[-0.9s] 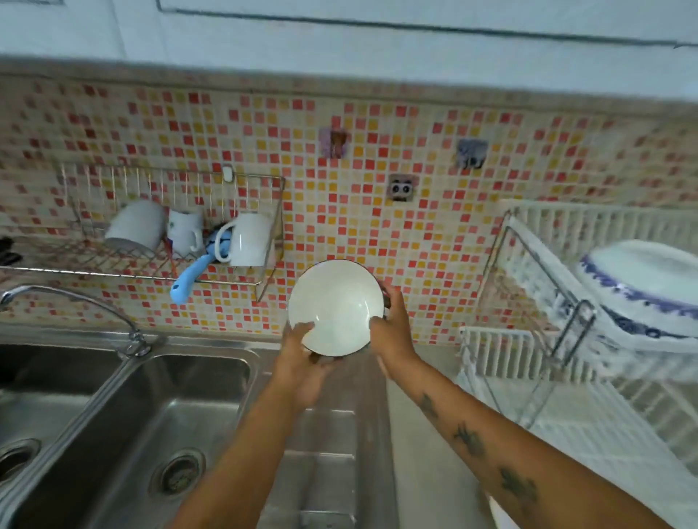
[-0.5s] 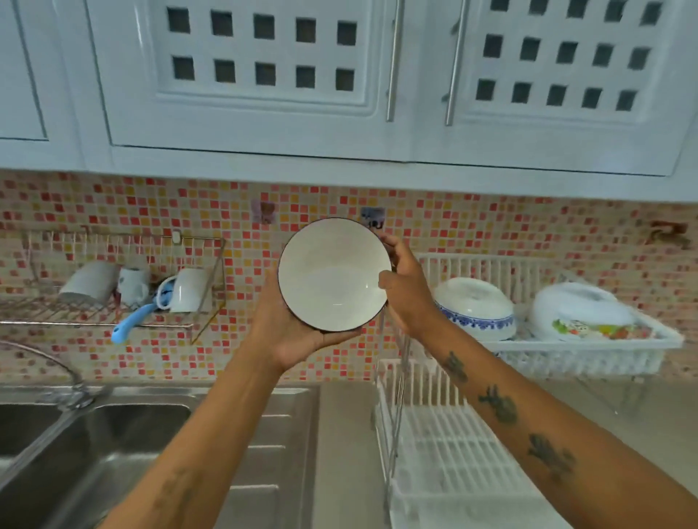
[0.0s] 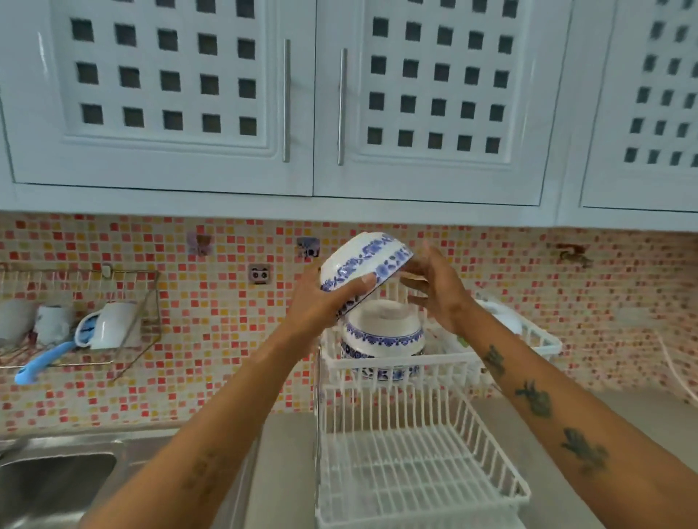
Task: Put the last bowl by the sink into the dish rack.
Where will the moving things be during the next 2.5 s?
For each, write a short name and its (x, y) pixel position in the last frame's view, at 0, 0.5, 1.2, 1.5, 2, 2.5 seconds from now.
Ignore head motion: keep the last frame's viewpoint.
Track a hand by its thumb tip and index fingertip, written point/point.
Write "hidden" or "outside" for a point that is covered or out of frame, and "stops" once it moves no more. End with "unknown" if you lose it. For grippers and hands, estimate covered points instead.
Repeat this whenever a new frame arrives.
white bowl with blue floral pattern: (365, 265) (389, 301) (385, 317) (385, 317) (385, 316) (372, 320)
left hand: (374, 281)/(356, 263) (408, 336)/(374, 279) (396, 317)/(358, 284) (377, 299)/(356, 296) (379, 305)/(350, 288) (275, 344)/(272, 320)
right hand: (424, 246)/(394, 265) (406, 275)/(395, 297) (400, 298)/(392, 312) (402, 298)/(394, 315) (405, 293)/(411, 294) (349, 323)/(359, 302)

